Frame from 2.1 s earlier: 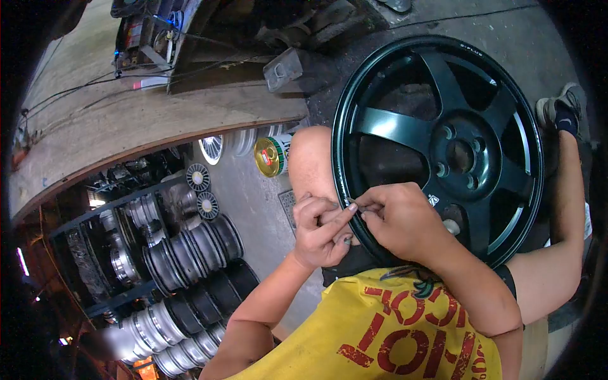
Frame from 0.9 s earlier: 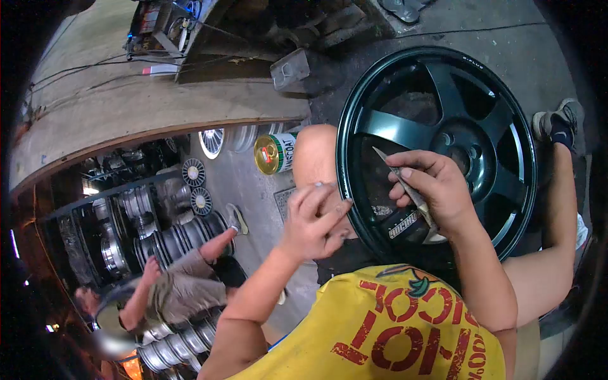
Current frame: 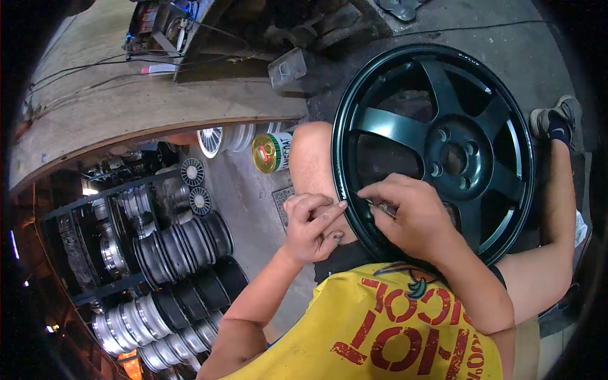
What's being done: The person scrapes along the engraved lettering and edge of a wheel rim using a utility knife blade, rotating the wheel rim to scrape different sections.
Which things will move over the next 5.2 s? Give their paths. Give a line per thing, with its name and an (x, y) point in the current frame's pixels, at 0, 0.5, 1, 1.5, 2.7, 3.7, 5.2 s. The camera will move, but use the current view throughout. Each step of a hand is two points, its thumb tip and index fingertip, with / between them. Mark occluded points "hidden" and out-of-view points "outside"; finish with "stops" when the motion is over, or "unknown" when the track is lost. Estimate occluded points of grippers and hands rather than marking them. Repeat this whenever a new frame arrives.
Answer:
metal utility knife: (383, 206) (365, 205) (361, 203) (366, 196) (390, 224) (369, 214) (359, 215)
left hand: (343, 234)/(345, 206) (341, 230)/(346, 201) (340, 229)/(345, 200) (340, 227)/(339, 198) (335, 228)/(340, 203) (334, 216)/(331, 197) (334, 217)/(339, 196)
right hand: (377, 210)/(367, 194) (369, 213)/(369, 210) (366, 210)/(370, 211) (371, 202)/(368, 197) (373, 221)/(368, 205) (367, 219)/(359, 197) (355, 218)/(350, 199)

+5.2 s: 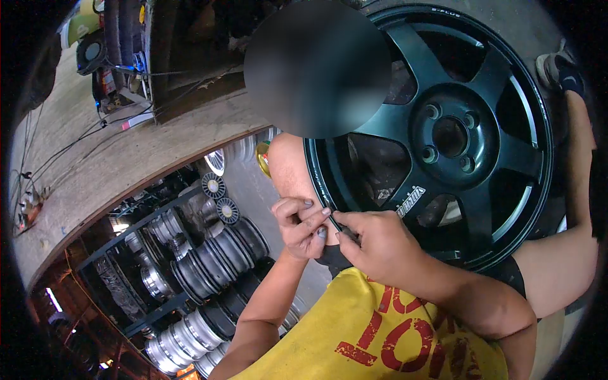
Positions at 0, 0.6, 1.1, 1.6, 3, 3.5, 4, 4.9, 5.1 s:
metal utility knife: (346, 230) (346, 232) (344, 230) (381, 177) (339, 209) (336, 207) (338, 203) (339, 205) (344, 205)
left hand: (327, 230)/(328, 209) (326, 230)/(327, 210) (326, 231)/(327, 210) (327, 228)/(316, 198) (344, 243)/(336, 215) (343, 241)/(335, 211) (344, 241)/(335, 210) (344, 242)/(337, 211) (344, 243)/(338, 214)
right hand: (341, 235)/(335, 214) (340, 237)/(338, 214) (338, 234)/(341, 228) (383, 183)/(371, 152) (362, 213)/(360, 211) (360, 210)/(357, 209) (361, 203)/(361, 200) (353, 210)/(356, 204) (357, 207)/(353, 198)

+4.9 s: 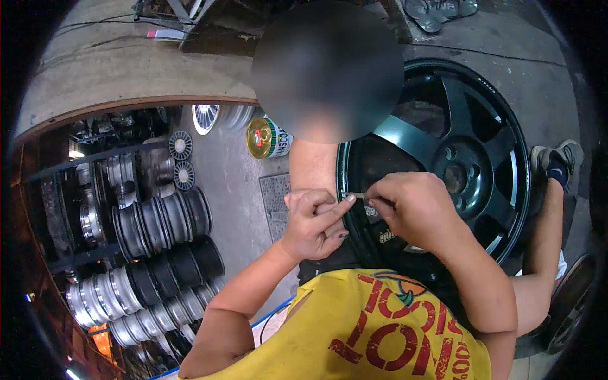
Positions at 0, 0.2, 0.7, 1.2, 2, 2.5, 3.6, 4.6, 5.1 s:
metal utility knife: (364, 196) (369, 197) (367, 195) (367, 194) (365, 194) (444, 192) (389, 203) (387, 205) (387, 209)
left hand: (341, 235)/(351, 203) (342, 236)/(353, 206) (344, 235)/(352, 201) (344, 235)/(351, 200) (342, 233)/(348, 201) (338, 225)/(346, 200) (327, 224)/(330, 214) (331, 220)/(333, 211) (331, 220)/(333, 210)
right hand: (376, 204)/(380, 200) (381, 202)/(380, 194) (377, 200)/(379, 198) (376, 197)/(375, 194) (381, 196)/(377, 189) (439, 192)/(424, 179) (362, 198)/(363, 192) (359, 199)/(362, 194) (358, 202)/(367, 199)

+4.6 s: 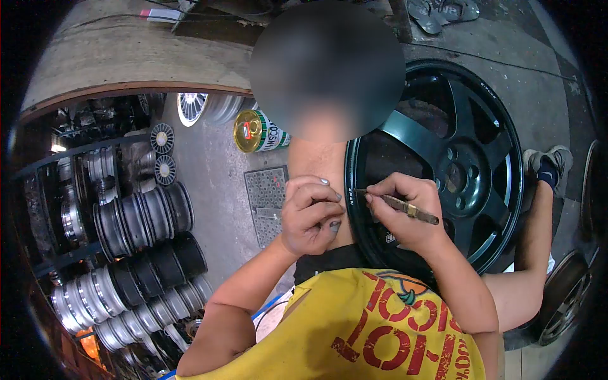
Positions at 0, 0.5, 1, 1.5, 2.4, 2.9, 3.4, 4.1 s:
metal utility knife: (399, 204) (399, 209) (397, 210) (390, 217) (394, 219) (392, 215) (416, 201) (389, 193)
left hand: (339, 220)/(340, 210) (339, 220)/(340, 209) (339, 221)/(340, 210) (342, 220)/(341, 210) (343, 218)/(340, 209) (344, 220)/(341, 209) (348, 215)/(349, 191) (342, 218)/(341, 196)
right hand: (371, 198)/(372, 193) (369, 201)/(378, 199) (368, 201)/(378, 200) (360, 206)/(372, 204) (367, 206)/(376, 202) (366, 204)/(372, 199) (389, 187)/(393, 178) (394, 198)/(375, 177)

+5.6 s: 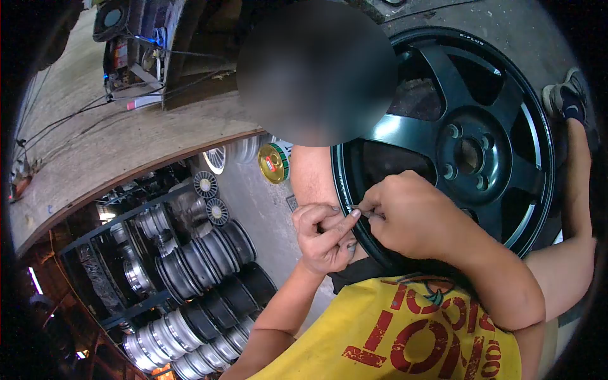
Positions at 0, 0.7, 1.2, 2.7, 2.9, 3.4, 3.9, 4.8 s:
metal utility knife: (369, 214) (368, 213) (365, 220) (373, 248) (403, 214) (425, 205) (406, 214) hidden
left hand: (356, 238)/(355, 213) (357, 238)/(355, 212) (351, 240)/(354, 215) (350, 240)/(347, 214) (344, 239)/(329, 204) (352, 246)/(355, 227) (331, 231)/(335, 224) (311, 254)/(329, 238)
right hand: (377, 216)/(374, 215) (375, 218)/(367, 211) (372, 226)/(364, 217) (361, 228)/(359, 216) (393, 201)/(388, 172) (424, 187)/(398, 162) (375, 208)/(366, 193) (354, 249)/(370, 215)

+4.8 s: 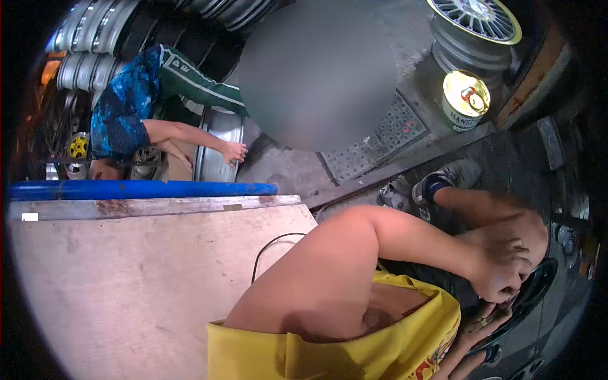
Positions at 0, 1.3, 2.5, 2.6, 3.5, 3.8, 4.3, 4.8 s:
left hand: (508, 296)/(507, 292) (499, 304)/(502, 295) (498, 303)/(501, 296) (499, 300)/(504, 294) (499, 304)/(505, 294) (500, 304)/(506, 295) (502, 287)/(506, 288) (503, 288)/(507, 287)
right hand: (495, 305)/(506, 300) (488, 319)/(504, 315) (486, 319)/(489, 315) (488, 324)/(490, 317) (522, 310)/(528, 296) (517, 302)/(523, 289) (530, 305)/(531, 296) (522, 303)/(521, 299)

